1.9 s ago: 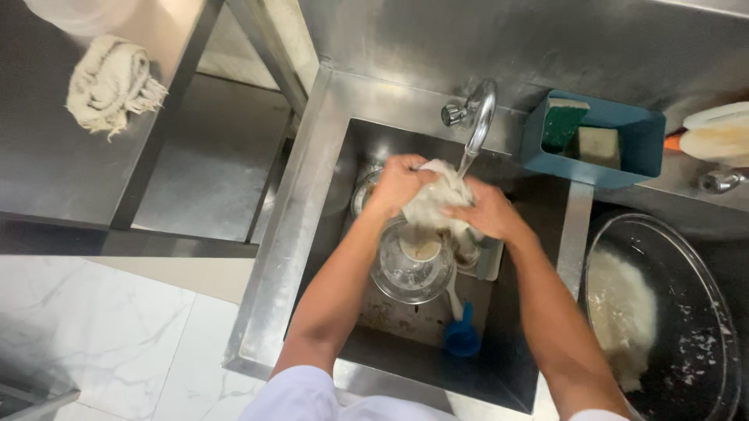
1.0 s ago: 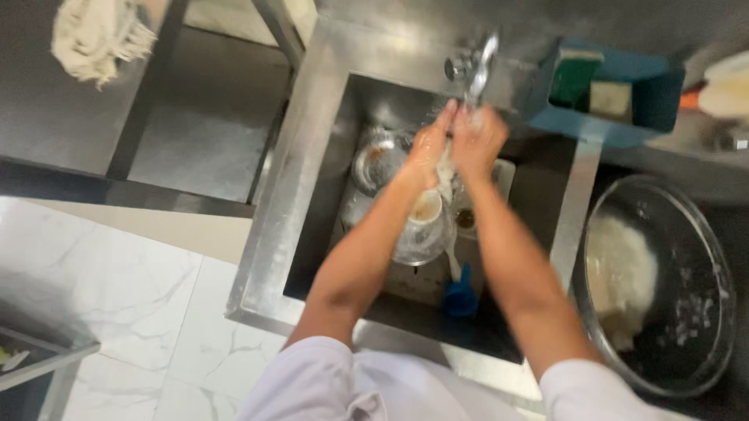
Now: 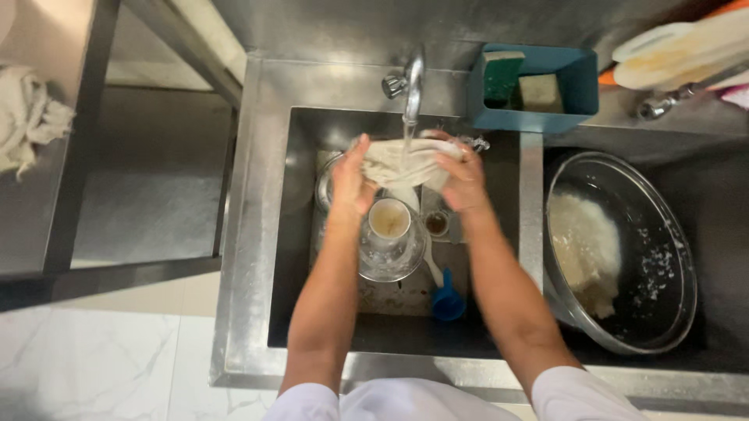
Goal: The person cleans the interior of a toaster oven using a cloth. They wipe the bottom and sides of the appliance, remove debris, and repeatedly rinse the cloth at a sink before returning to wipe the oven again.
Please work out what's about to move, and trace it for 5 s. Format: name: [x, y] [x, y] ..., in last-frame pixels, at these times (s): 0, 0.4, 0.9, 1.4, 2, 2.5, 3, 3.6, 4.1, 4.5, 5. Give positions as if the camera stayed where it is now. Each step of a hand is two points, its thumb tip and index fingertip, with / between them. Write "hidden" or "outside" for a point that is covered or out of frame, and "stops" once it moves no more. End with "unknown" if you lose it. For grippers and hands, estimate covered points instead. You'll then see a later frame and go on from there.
off-white cleaning cloth: [405, 164] [407, 176] [410, 172] [395, 154] [396, 174] [401, 163] [398, 161] [405, 174] [399, 186] [368, 157] [400, 183]
left hand: [368, 141]/[378, 141] [389, 155]/[399, 153] [402, 151]/[406, 157] [394, 133]/[398, 132] [381, 146]/[389, 154] [392, 138]/[400, 142] [363, 130]/[352, 134] [390, 134]/[394, 145] [413, 142]/[418, 148] [308, 133]/[329, 120] [383, 158]/[392, 165]
right hand: [433, 163]/[432, 146] [395, 150]/[405, 157] [435, 149]/[440, 154] [398, 175]/[398, 171] [395, 156]/[395, 156] [412, 168]/[420, 144] [426, 146]/[418, 140] [389, 158]/[395, 176] [408, 150]/[398, 154] [424, 175]/[416, 165] [383, 179]/[384, 180]

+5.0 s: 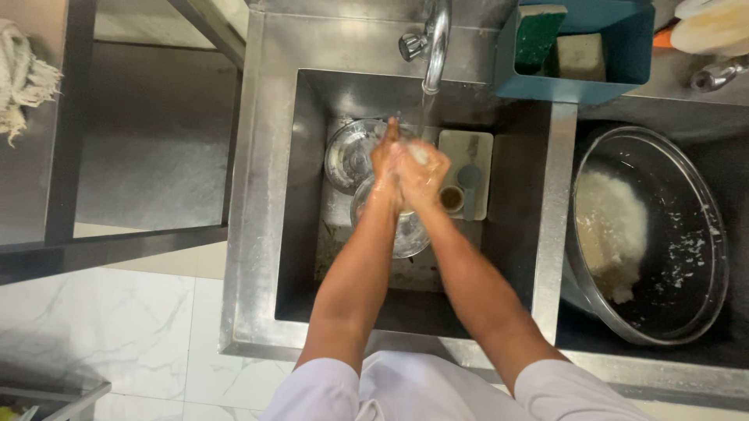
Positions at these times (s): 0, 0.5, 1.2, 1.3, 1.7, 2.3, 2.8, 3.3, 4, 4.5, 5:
off-white cleaning cloth: [415, 154] [436, 140] [424, 104] [423, 103] [410, 113] [387, 120] [403, 200] [420, 208] [413, 203] [408, 215] [417, 258]
left hand: [398, 125]/[407, 134] [432, 128]/[435, 128] [434, 111]/[429, 109] [433, 108]/[427, 111] [420, 111]/[419, 117] [374, 113]/[375, 110] [379, 172]/[398, 182] [422, 187]/[397, 177] [435, 219]/[416, 193] [424, 223]/[411, 215] [429, 268]/[440, 253]
right hand: [398, 150]/[398, 151] [440, 112]/[440, 107] [426, 58]/[405, 34] [423, 60]/[408, 35] [418, 55]/[407, 33] [379, 156]/[377, 130] [389, 218]/[401, 188] [416, 183]/[422, 173] [390, 179]/[383, 147] [398, 173]/[394, 182] [396, 229]/[383, 226]

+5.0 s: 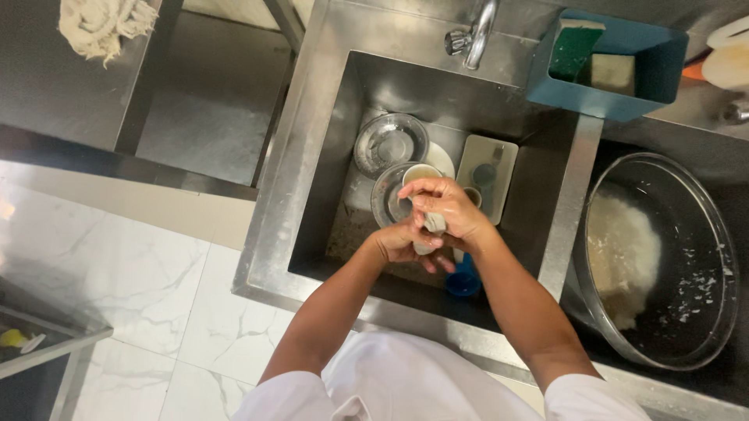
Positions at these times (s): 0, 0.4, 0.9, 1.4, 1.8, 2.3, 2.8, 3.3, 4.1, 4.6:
off-white cleaning cloth: [431, 229] [435, 218] [418, 219] [402, 228] [396, 272] outside outside outside [271, 237] [318, 195]
left hand: [440, 241]/[452, 232] [456, 236]/[454, 227] [427, 233]/[416, 230] [392, 242]/[386, 221] [378, 280]/[376, 262] outside outside outside [275, 256]/[272, 236] [325, 209]/[319, 189]
right hand: [416, 197]/[405, 194] [409, 186]/[400, 190] [416, 181]/[415, 190] [433, 212]/[436, 181] [435, 219]/[445, 196] outside outside outside [332, 147]/[336, 138] [401, 168]/[401, 163]

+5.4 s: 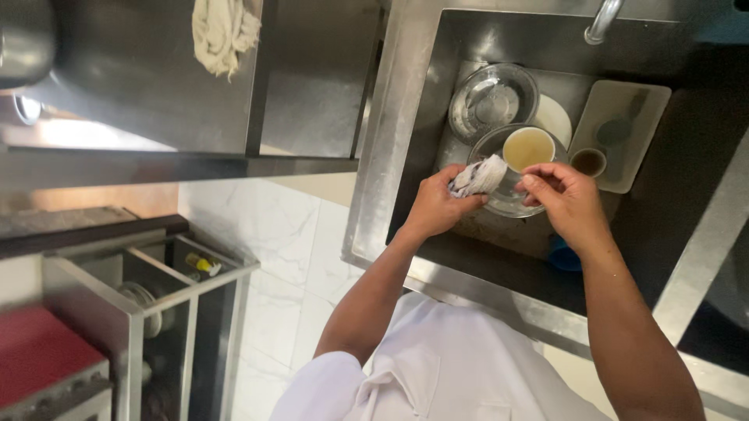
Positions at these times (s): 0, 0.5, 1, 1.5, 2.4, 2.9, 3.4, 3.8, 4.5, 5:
off-white cleaning cloth: [480, 177] [475, 179] [489, 170] [458, 187] [287, 371] outside outside outside outside outside
left hand: [484, 199]/[475, 174] [482, 199]/[472, 177] [494, 194]/[485, 169] [467, 215]/[453, 187] [258, 372]/[260, 381] outside outside outside outside outside
right hand: [527, 179]/[522, 173] [515, 183]/[510, 177] [523, 177]/[517, 171] [497, 190]/[492, 186] [323, 366]/[305, 346] outside outside outside outside outside

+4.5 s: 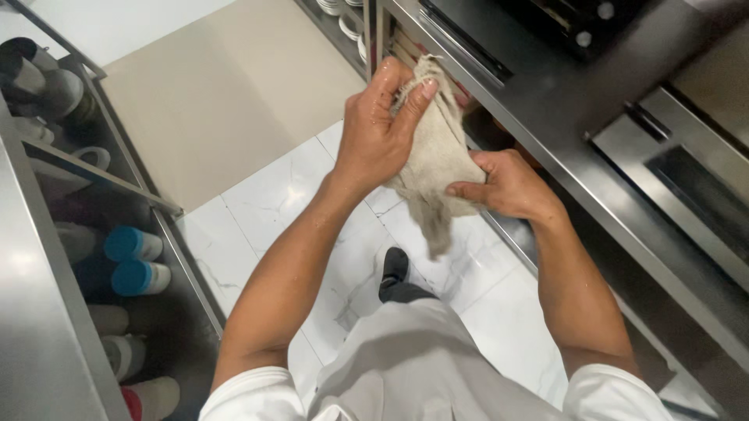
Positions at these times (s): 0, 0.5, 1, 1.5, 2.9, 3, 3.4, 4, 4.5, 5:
off-white cleaning cloth: [435, 158] outside outside [435, 24] outside outside outside outside outside outside
left hand: [429, 89]/[414, 95] outside outside outside [418, 3]/[422, 6] outside/[425, 3] outside outside outside outside
right hand: [453, 189]/[452, 170] outside [459, 19]/[470, 5] [469, 43]/[475, 43] outside outside outside outside outside outside

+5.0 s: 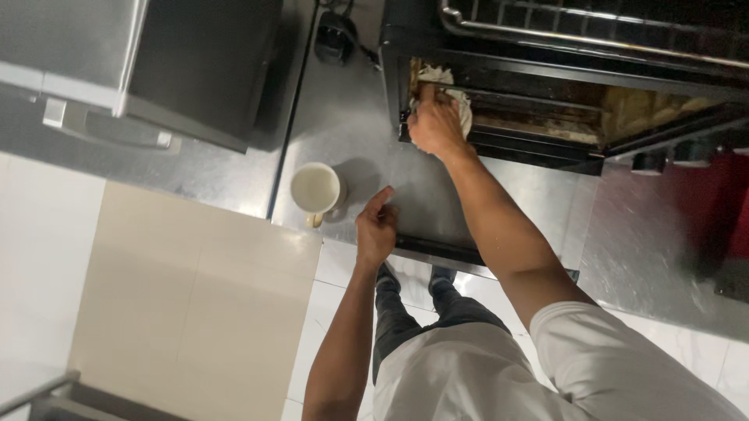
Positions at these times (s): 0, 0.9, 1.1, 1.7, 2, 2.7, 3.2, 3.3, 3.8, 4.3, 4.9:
off-white cleaning cloth: [447, 103] [445, 131] [450, 123] [424, 156] [437, 128] [507, 185] hidden hidden hidden hidden hidden
left hand: [392, 212]/[388, 191] [389, 212]/[388, 190] [389, 212]/[388, 190] [387, 213]/[388, 189] [387, 214]/[388, 190] [387, 217]/[381, 193] [387, 217]/[383, 203] stops
right hand: [417, 108]/[427, 83] [448, 109]/[441, 100] [454, 113]/[453, 94] [434, 159]/[419, 154] [428, 148]/[417, 127] [541, 158]/[537, 144] [542, 63]/[554, 51] [515, 74]/[534, 47] [538, 78]/[554, 60] [465, 69]/[478, 56] [559, 50]/[579, 41]

